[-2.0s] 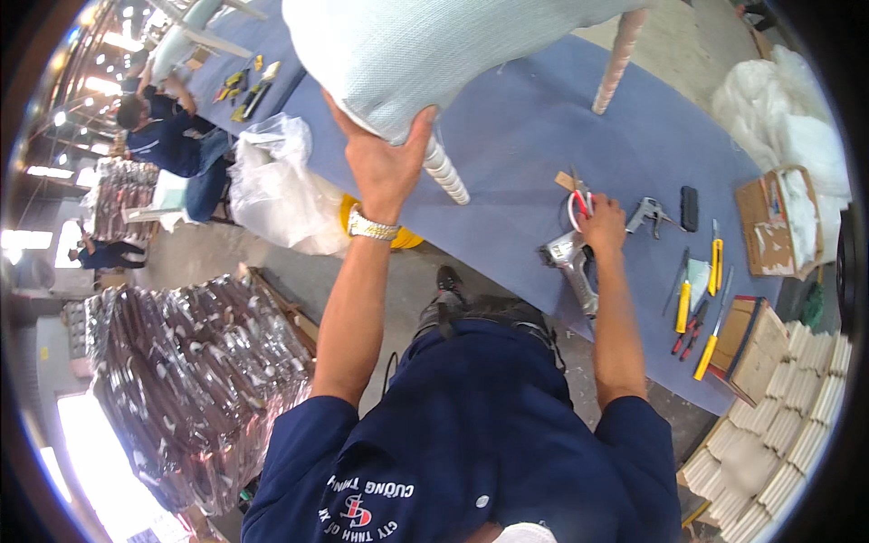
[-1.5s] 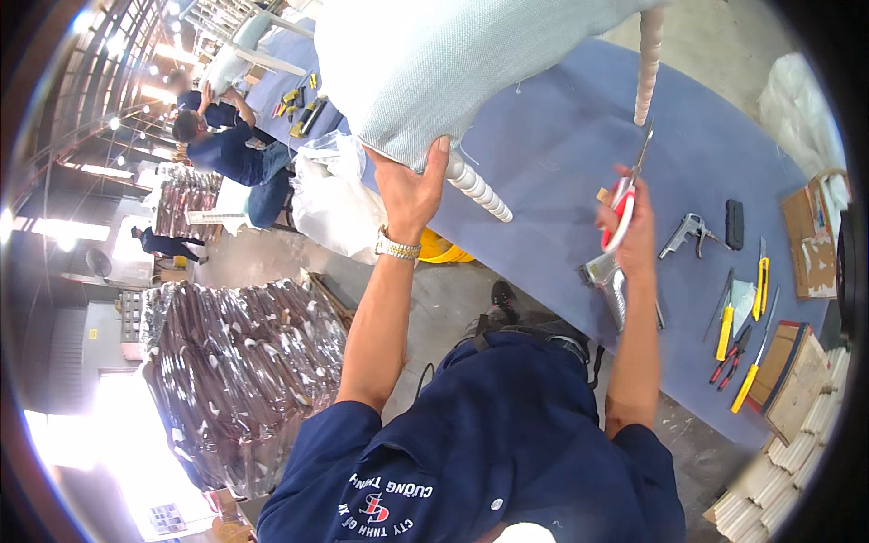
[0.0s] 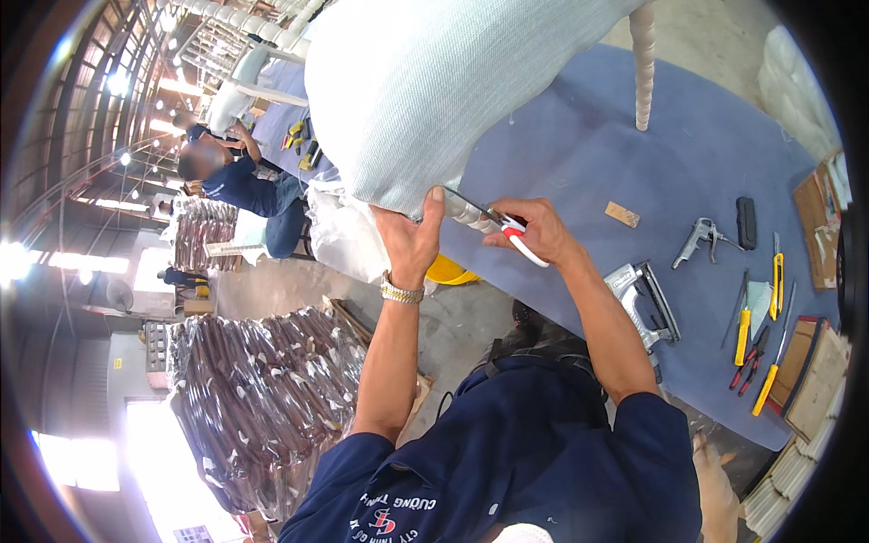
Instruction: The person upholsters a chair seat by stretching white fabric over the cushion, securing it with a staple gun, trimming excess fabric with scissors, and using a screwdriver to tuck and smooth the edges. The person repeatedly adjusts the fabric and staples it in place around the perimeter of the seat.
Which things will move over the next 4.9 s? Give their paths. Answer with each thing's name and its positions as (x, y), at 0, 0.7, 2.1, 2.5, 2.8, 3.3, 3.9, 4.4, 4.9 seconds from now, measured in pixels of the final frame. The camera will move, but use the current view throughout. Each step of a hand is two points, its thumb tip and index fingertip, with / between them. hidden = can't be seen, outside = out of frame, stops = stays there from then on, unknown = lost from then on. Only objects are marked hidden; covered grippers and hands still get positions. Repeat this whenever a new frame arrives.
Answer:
white upholstered wooden chair: (428, 81) (458, 75) (494, 73) (492, 64) (460, 57) (435, 59) (402, 66) (416, 67) (426, 78)
red and white handled scissors: (502, 224) (661, 211) hidden (668, 219) stops
silver pneumatic staple gun: (644, 304) (644, 304) (644, 304) (644, 304) (650, 307) (630, 316) (496, 249) (505, 241) (635, 309)
left hand: (438, 193)/(389, 170) (454, 120)/(514, 135) (478, 141)/(538, 140) (472, 136)/(526, 133) (468, 155)/(490, 146) (427, 132)/(435, 151) (396, 146)/(409, 142) (401, 147)/(421, 149) (438, 172)/(465, 187)
right hand: (486, 245)/(487, 214) (663, 235)/(678, 211) (557, 85)/(619, 48) (621, 284)/(632, 276) (660, 309)/(648, 312) (594, 292)/(621, 263) (468, 219)/(471, 195) (476, 221)/(475, 199) (615, 289)/(624, 280)

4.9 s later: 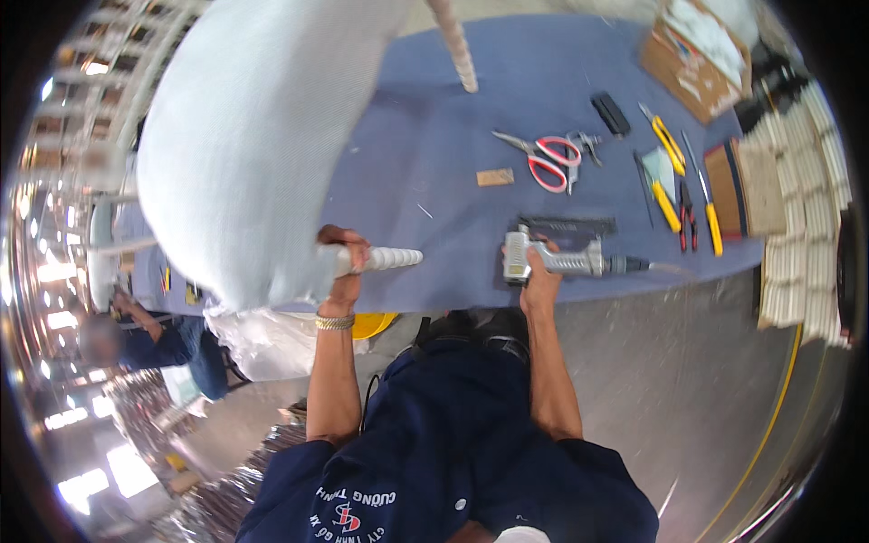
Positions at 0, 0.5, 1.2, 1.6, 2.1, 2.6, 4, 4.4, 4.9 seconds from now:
white upholstered wooden chair: (258, 149) (325, 105) (313, 131) (313, 115) (325, 118) (334, 71) (315, 64) (296, 71) (295, 80)
red and white handled scissors: (540, 156) (542, 158) (570, 194) (605, 228) (623, 224) stops
left hand: (311, 237)/(344, 238) (388, 186)/(385, 175) (382, 225)/(393, 217) (315, 241)/(348, 199) (334, 213)/(359, 164) (479, 183)/(459, 150) (199, 233)/(202, 219) (194, 281)/(194, 262) (355, 79)/outside
right hand: (530, 247)/(533, 234) (560, 172)/(563, 158) (549, 218)/(544, 180) (612, 233)/(608, 208) (648, 210)/(651, 195) (641, 194)/(648, 183) (539, 83)/(523, 75) (503, 95)/(460, 70) (479, 102)/(437, 70)

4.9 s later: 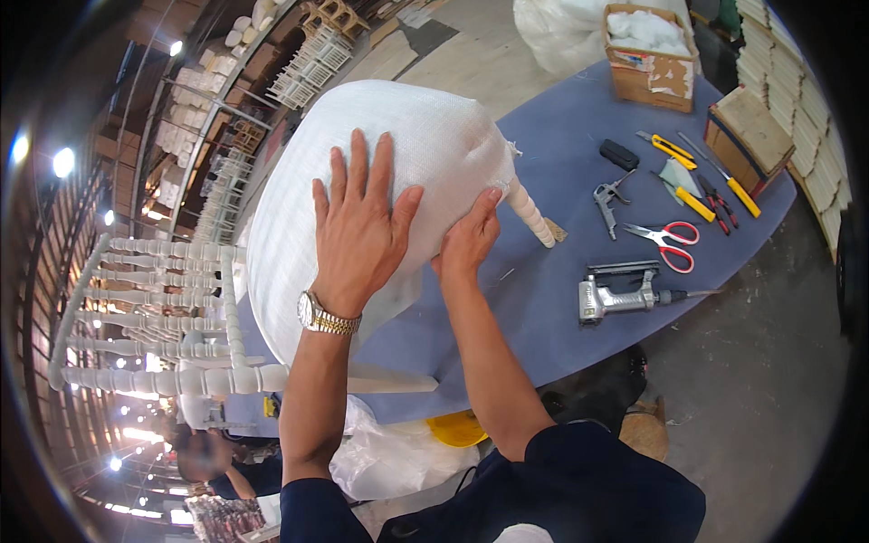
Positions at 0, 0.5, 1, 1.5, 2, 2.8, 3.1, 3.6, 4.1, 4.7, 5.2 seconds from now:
white upholstered wooden chair: (367, 210) (380, 197) (386, 194) (398, 188) (397, 182) (387, 190) (386, 189) (402, 214) (390, 205) (391, 190) (396, 190)
silver pneumatic staple gun: (621, 292) (621, 292) (621, 292) (621, 292) (621, 292) (621, 292) (621, 292) (621, 292) (617, 283) (487, 299) (490, 286)
left hand: (410, 195)/(377, 142) (468, 148)/(437, 85) (432, 180)/(394, 116) (455, 183)/(423, 116) (447, 244)/(395, 162) (466, 233)/(404, 158) (459, 239)/(402, 167) (434, 237)/(403, 173) (427, 236)/(412, 165) (408, 236)/(401, 165) (412, 237)/(396, 168)
right hand: (501, 189)/(465, 178) (490, 201)/(453, 186) (487, 199)/(451, 192) (490, 203)/(456, 194) (499, 209)/(462, 200) (493, 205)/(468, 194) (483, 182)/(445, 169) (586, 298)/(578, 303) (615, 286)/(612, 294) (460, 289)/(458, 273) (463, 280)/(455, 263)

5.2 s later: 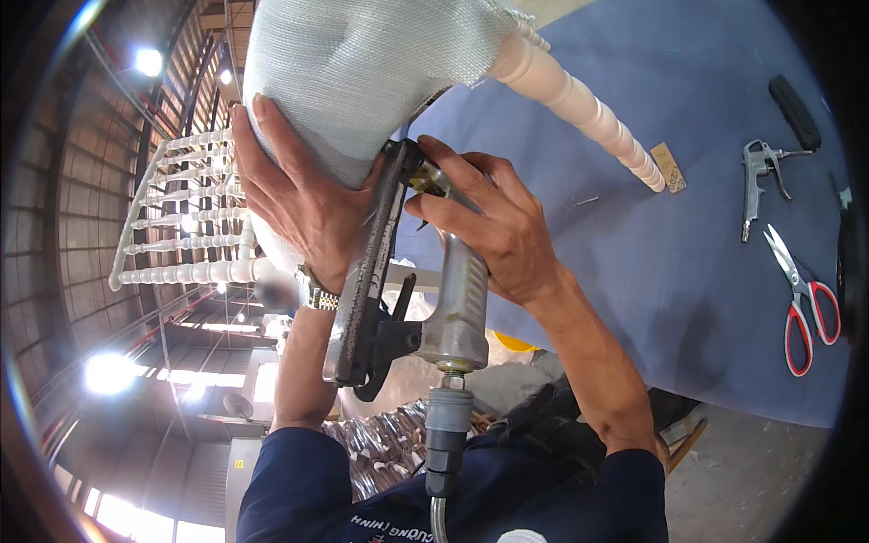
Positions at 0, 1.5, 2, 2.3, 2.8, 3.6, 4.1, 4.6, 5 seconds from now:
white upholstered wooden chair: (346, 88) (336, 152) (404, 169) (391, 132) (329, 175) (337, 175) (349, 138) (348, 143) (336, 158)
silver pneumatic staple gun: (414, 271) (678, 293) stops
thin dark metal tucking tool: (838, 209) (820, 287) (764, 301) (709, 312) (627, 322) (436, 290) (463, 278) (455, 250) (444, 249)
left hand: (385, 147)/(258, 100) (411, 314)/(336, 293) (572, 224)/(549, 174) (538, 255)/(517, 214) (352, 265)/(417, 185) (398, 267)/(442, 232) (420, 254)/(462, 210) (411, 249)/(458, 207) (403, 255)/(445, 214)
right hand: (437, 223)/(417, 201) (812, 273)/(816, 266) (693, 334)/(697, 332) (677, 281)/(678, 281) (678, 303)/(678, 286) (466, 353)/(457, 334) (468, 363)/(495, 364) (458, 314)/(442, 297) (456, 297)/(425, 287)

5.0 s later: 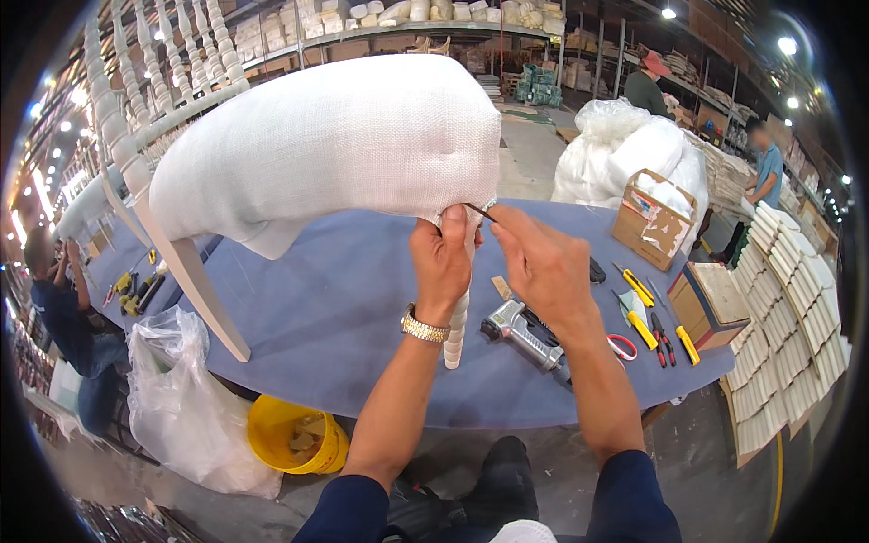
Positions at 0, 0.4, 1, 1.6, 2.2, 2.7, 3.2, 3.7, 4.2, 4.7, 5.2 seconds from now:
white upholstered wooden chair: (333, 143) (326, 144) (336, 142) (326, 148) (360, 137) (350, 136) (358, 131) (363, 129) (345, 137) (347, 140) (332, 142)
thin dark metal tucking tool: (482, 213) (507, 261) (450, 223) (444, 264) (416, 223) (410, 222) (428, 227) (422, 207) (408, 222) (390, 264) (471, 226)
left hand: (457, 203)/(471, 205) (441, 197)/(466, 209) (439, 197)/(468, 216) (432, 197)/(433, 214) (436, 160)/(456, 56) (432, 196)/(492, 74) (431, 207)/(487, 89) (437, 209)/(503, 100) (434, 198)/(490, 79) (440, 213)/(500, 82) (189, 184)/(164, 174)
right hand: (501, 230)/(495, 213) (511, 275)/(512, 279) (448, 237)/(436, 251) (438, 279)/(414, 287) (404, 235)/(385, 243) (406, 223)/(381, 234) (417, 241)/(388, 248) (421, 205)/(386, 209) (403, 233)/(371, 239) (389, 281)/(373, 298) (468, 240)/(443, 258)

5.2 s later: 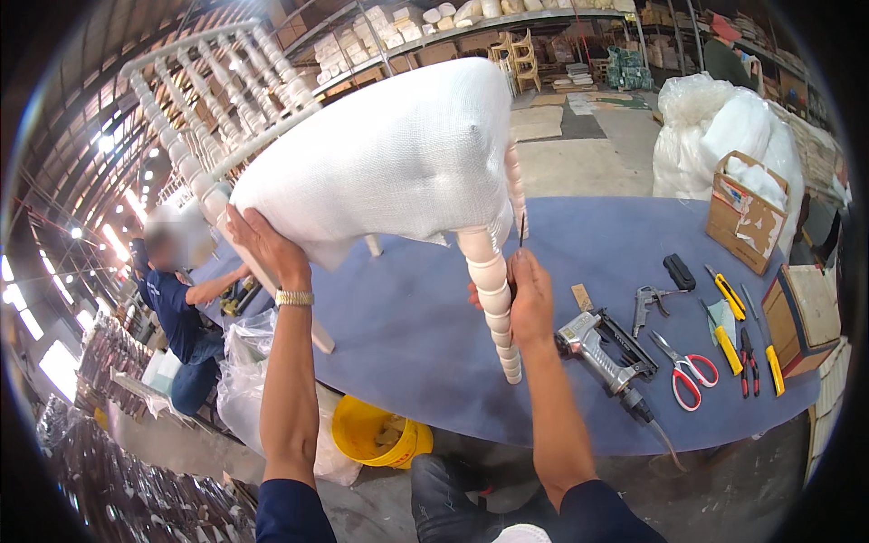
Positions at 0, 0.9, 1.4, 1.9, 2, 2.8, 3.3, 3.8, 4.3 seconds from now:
white upholstered wooden chair: (380, 160) (358, 176) (366, 173) (367, 171) (370, 169) (386, 167) (362, 173) (354, 174) (348, 178)
thin dark metal tucking tool: (521, 236) (382, 290) (358, 278) (351, 282) (351, 282) (354, 273) (383, 303) (359, 289) (356, 280)
left hand: (248, 215)/(229, 206) (328, 284)/(334, 262) (339, 284)/(340, 262) (336, 285)/(343, 272) (336, 286)/(347, 273) (326, 287)/(348, 282) (324, 303)/(345, 275) (332, 297)/(350, 264) (337, 290)/(355, 267)
right hand: (518, 252)/(494, 271) (397, 295)/(410, 296) (371, 287)/(398, 292) (353, 287)/(371, 291) (350, 283)/(367, 286) (362, 280)/(382, 286) (393, 307)/(411, 308) (375, 294)/(393, 291) (355, 280)/(377, 285)

